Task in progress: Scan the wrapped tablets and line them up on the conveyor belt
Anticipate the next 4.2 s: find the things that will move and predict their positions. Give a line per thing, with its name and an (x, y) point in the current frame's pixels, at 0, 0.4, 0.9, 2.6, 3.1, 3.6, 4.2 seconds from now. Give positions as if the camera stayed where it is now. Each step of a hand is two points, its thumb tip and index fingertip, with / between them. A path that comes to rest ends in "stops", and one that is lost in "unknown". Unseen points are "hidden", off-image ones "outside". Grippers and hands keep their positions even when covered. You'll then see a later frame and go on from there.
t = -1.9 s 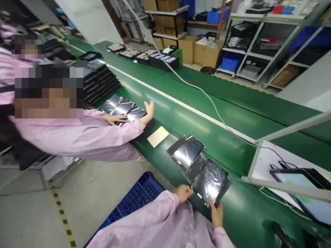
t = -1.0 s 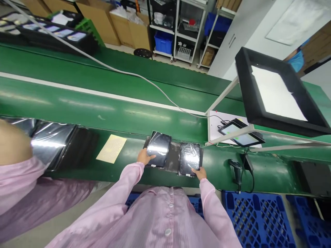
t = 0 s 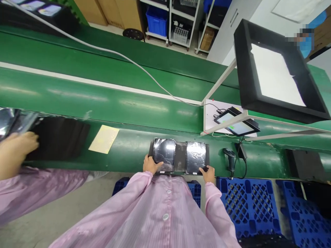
handheld barcode scanner: (230, 160) (237, 155) hidden (195, 187) (199, 187) (201, 187) (202, 187)
left hand: (161, 162)/(153, 158) (156, 160)/(151, 157) (160, 161)/(155, 158) (156, 137)/(157, 137) unknown
right hand: (200, 166)/(205, 166) (226, 158)/(231, 158) unknown

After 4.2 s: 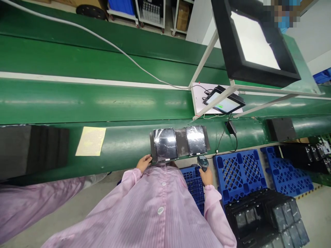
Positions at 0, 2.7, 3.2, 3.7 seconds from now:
plastic-wrapped black tablet: (165, 144) (167, 149) (208, 147) (249, 146)
plastic-wrapped black tablet: (196, 139) (203, 141) (230, 147) (277, 150)
dark foam sheet: (182, 142) (184, 145) (207, 147) (256, 148)
handheld barcode scanner: (203, 163) (217, 131) stops
left hand: (153, 156)/(152, 156) (164, 147)/(158, 153) unknown
right hand: (201, 169)/(202, 168) (207, 138)/(209, 141) (232, 147)/(234, 149) (273, 149)/(272, 151)

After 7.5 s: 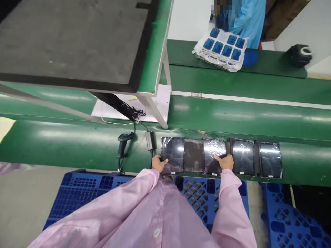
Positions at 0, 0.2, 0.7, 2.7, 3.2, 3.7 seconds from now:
plastic-wrapped black tablet: (215, 156) (213, 158) (199, 155) stops
plastic-wrapped black tablet: (243, 156) (243, 156) (243, 156) (222, 157) (219, 157) (216, 157)
left hand: (167, 160)/(163, 158) (166, 159)/(162, 156) (166, 157)/(163, 150) (166, 157)/(164, 155) stops
right hand: (214, 156)/(225, 156) (221, 155)/(221, 156) (207, 151)/(207, 153) (232, 158)/(231, 158) (229, 158)/(231, 157) (228, 158)/(230, 157)

